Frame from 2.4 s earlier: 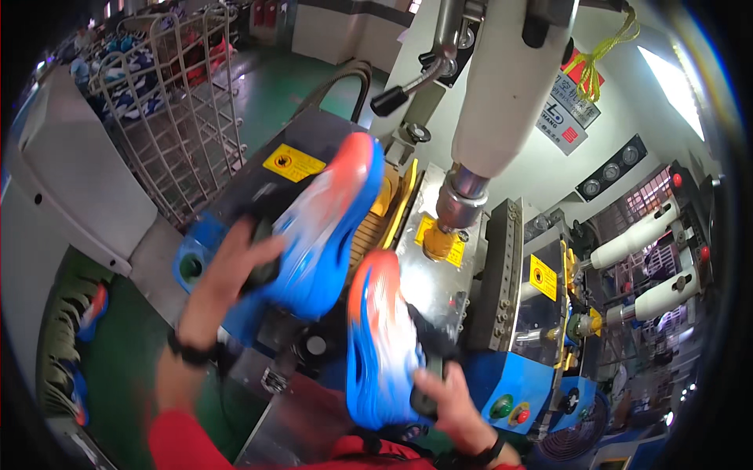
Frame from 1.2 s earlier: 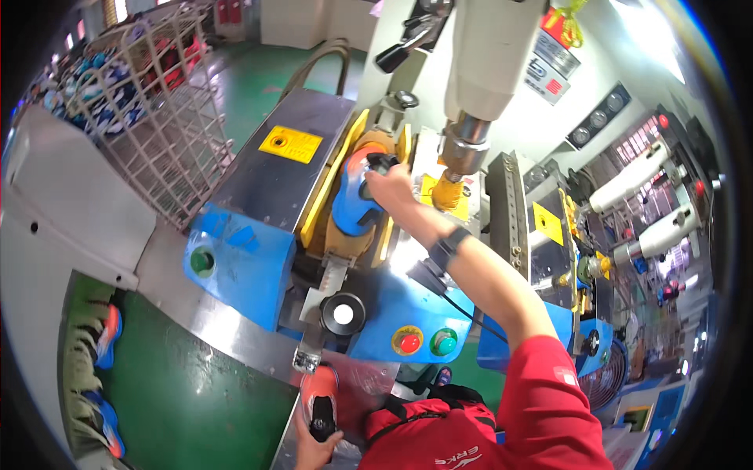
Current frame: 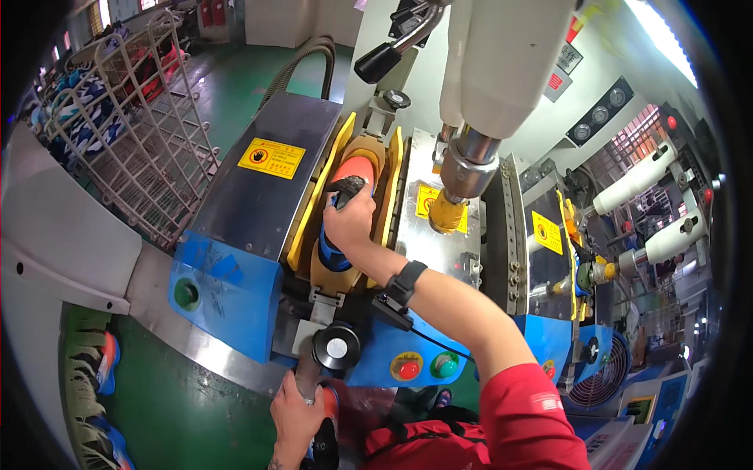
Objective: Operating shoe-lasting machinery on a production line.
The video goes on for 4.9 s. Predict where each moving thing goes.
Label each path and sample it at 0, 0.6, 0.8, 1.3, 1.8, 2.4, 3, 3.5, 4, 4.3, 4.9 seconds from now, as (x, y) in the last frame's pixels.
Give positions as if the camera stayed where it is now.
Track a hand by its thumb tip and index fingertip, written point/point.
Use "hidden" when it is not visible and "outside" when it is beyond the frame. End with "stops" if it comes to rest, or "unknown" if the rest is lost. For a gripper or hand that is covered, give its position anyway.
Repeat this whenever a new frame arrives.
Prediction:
blue and orange sneaker on a last: (326, 425) (326, 425) (326, 425) (326, 425) (326, 425) outside outside outside hidden outside hidden
left hand: (319, 389)/(290, 369) (306, 406)/(276, 388) (313, 402)/(284, 385) (310, 397)/(280, 382) (324, 439)/(301, 419) outside outside outside outside unknown
right hand: (332, 202)/(370, 183) (332, 241)/(349, 203) (285, 371)/(256, 327) (290, 382)/(260, 348) (425, 395)/(429, 360) outside/(391, 466) outside unknown

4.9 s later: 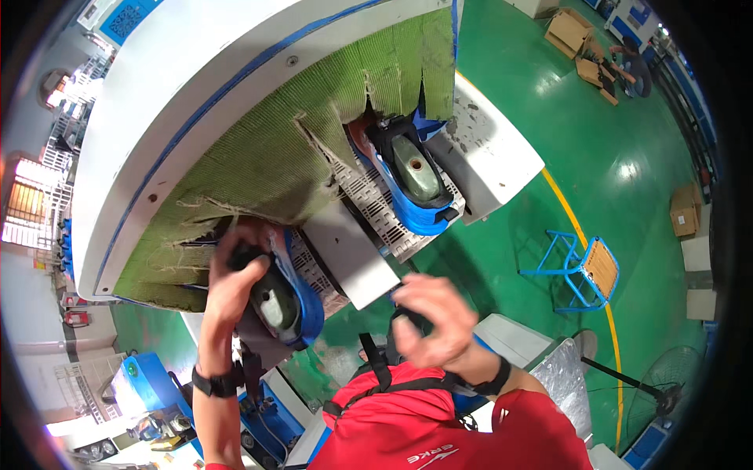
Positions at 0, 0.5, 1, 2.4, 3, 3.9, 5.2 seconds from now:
blue and orange sneaker on a last: (280, 286) (175, 466) hidden hidden hidden hidden hidden
blue and orange sneaker on a last: (148, 432) (148, 432) (148, 432) (148, 432) (151, 427) outside outside
blue and orange sneaker on a last: outside outside outside outside (126, 382) (157, 422) (133, 445)
left hand: (266, 266)/(255, 248) (318, 434)/(301, 429) (481, 464)/(504, 468) outside (153, 423)/(156, 435) outside outside
right hand: (401, 319)/(405, 296) outside outside outside (127, 373)/(125, 359) (158, 423)/(151, 415) outside

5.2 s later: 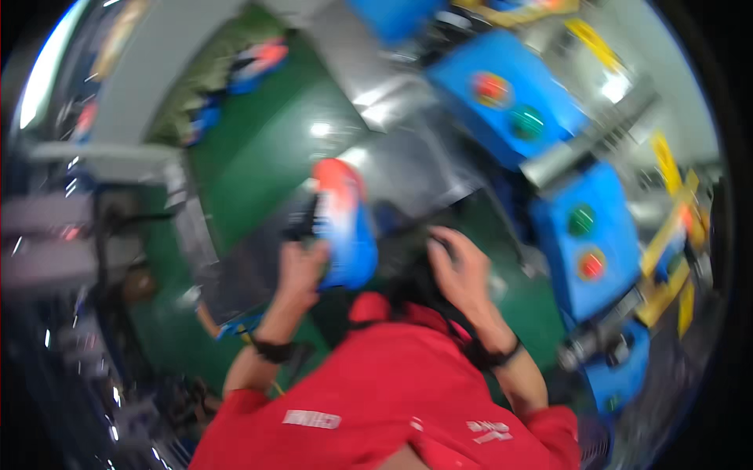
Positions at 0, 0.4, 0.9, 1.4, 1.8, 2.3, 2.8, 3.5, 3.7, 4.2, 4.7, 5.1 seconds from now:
blue and orange sneaker on a last: outside outside outside outside outside outside outside (282, 113) (304, 94) (314, 139) (278, 223) (291, 212)
blue and orange sneaker on a last: (339, 226) (322, 195) (322, 195) (322, 195) (322, 195) (322, 195) (322, 195) (322, 195) (322, 195) (322, 195) (322, 195) (315, 193)
blue and orange sneaker on a last: (256, 66) (256, 66) (255, 70) (222, 188) (235, 180) (457, 118) (489, 77) (518, 29) (509, 13) outside stops
left hand: (324, 249)/(313, 241) (292, 212)/(287, 191) (234, 193)/(222, 187) (210, 172)/(240, 173) (225, 219)/(247, 176) outside outside (256, 108)/(272, 107) (257, 105)/(276, 100) (261, 156)/(280, 143) (278, 239)/(262, 231) (288, 241)/(282, 218)
right hand: (414, 260)/(415, 244) (340, 182)/(347, 174) (244, 77)/(237, 63) (220, 183)/(213, 153) (249, 257)/(271, 200) (458, 202)/(480, 173) (479, 119)/(506, 121) (515, 25)/(535, 29) (497, 10)/(520, 21) (477, 182)/(506, 148) (412, 242)/(432, 209) (312, 222)/(341, 187)

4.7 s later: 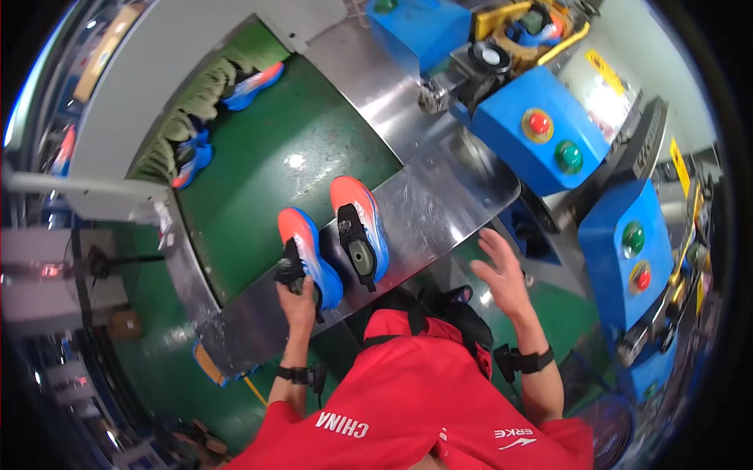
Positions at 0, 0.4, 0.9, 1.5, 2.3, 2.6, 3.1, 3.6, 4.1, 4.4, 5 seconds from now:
blue and orange sneaker on a last: (307, 258) (316, 245) (380, 346) outside hidden hidden hidden hidden hidden hidden hidden
blue and orange sneaker on a last: (359, 231) (348, 225) (412, 447) outside hidden hidden hidden hidden hidden hidden hidden
blue and orange sneaker on a last: (696, 246) (696, 246) (696, 246) (696, 246) (696, 246) (696, 246) (696, 246) (696, 246) (696, 246) (696, 246) (677, 271)
blue and orange sneaker on a last: (192, 162) (192, 162) (192, 162) (192, 162) (192, 162) (192, 162) (203, 172) (342, 195) (543, 325) (641, 384) (616, 395)
left hand: (309, 277)/(287, 269) (318, 278)/(307, 253) (309, 333)/(355, 287) outside (296, 259)/(300, 246) (230, 231)/(215, 226) (234, 233)/(220, 227) (256, 222)/(250, 204) (494, 324)/(503, 259) (651, 294)/(645, 251) (673, 262)/(664, 248)
right hand: (468, 270)/(480, 234) (349, 256)/(374, 217) (357, 454)/(430, 444) outside (296, 370)/(294, 359) (264, 179)/(270, 164) (213, 163)/(209, 147) (353, 244)/(378, 221) (530, 347)/(529, 305) (607, 415)/(620, 395) (594, 416)/(595, 407)

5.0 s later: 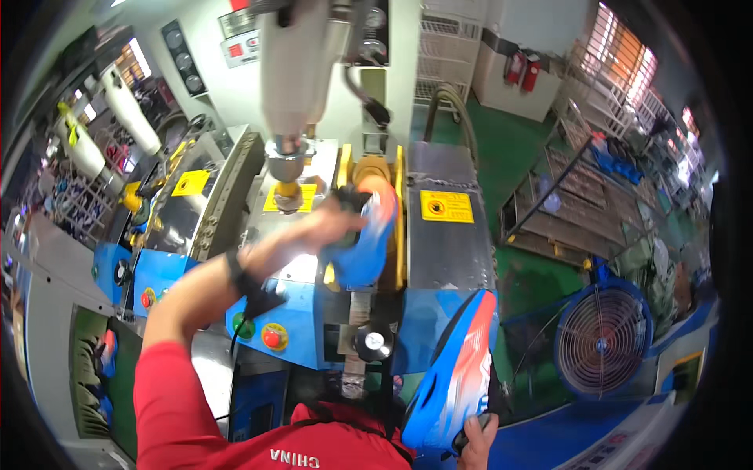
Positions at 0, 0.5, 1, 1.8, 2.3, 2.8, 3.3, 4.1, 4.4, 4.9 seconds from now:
blue and orange sneaker on a last: (362, 233) (214, 416) (222, 412) (199, 427) (186, 411) stops
blue and orange sneaker on a last: (139, 222) (139, 222) (139, 222) (139, 222) (139, 222) (139, 222) (139, 222) (139, 222) (154, 220) (116, 238)
blue and orange sneaker on a last: (456, 378) (367, 212) (368, 212) (361, 201) (361, 201) (361, 201) (361, 201) (361, 201) (361, 201) hidden
blue and orange sneaker on a last: (107, 352) (107, 352) (107, 352) (107, 352) (107, 352) (113, 358) (126, 416) (168, 377) (152, 316) (146, 273)
left hand: (365, 227)/(356, 227) (209, 421)/(212, 403) (207, 415)/(213, 406) (197, 436)/(193, 426) (190, 434)/(175, 428) (170, 456)/(160, 456) (139, 438)/(151, 436) (138, 361)/(136, 347) (167, 228)/(158, 221) (121, 256)/(129, 249)
right hand: (462, 412)/(476, 391) (370, 211)/(387, 197) (362, 218)/(388, 204) (161, 418)/(146, 399) unknown

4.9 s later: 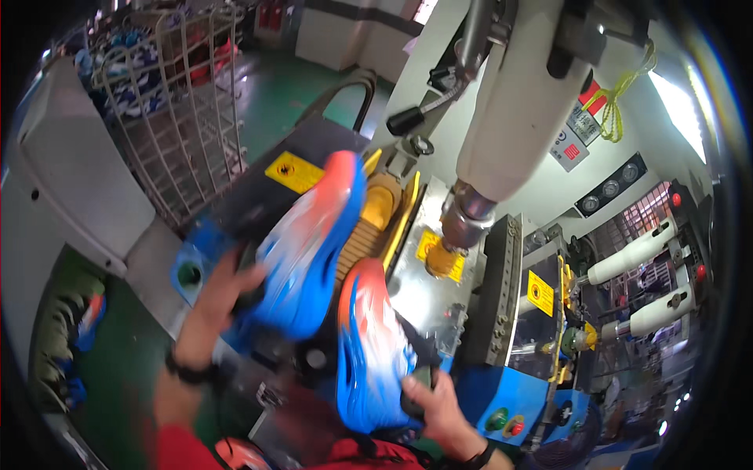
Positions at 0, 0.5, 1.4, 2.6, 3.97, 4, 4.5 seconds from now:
blue and orange sneaker on a last: (241, 456) (241, 456) hidden outside hidden hidden hidden
blue and orange sneaker on a last: (300, 249) (286, 375) outside outside hidden hidden hidden
blue and orange sneaker on a last: (376, 349) (359, 234) (397, 276) hidden hidden hidden hidden
right hand: (403, 372)/(400, 366) (352, 236)/(376, 233) (386, 457)/(392, 433) outside outside outside (83, 406)/(68, 383)

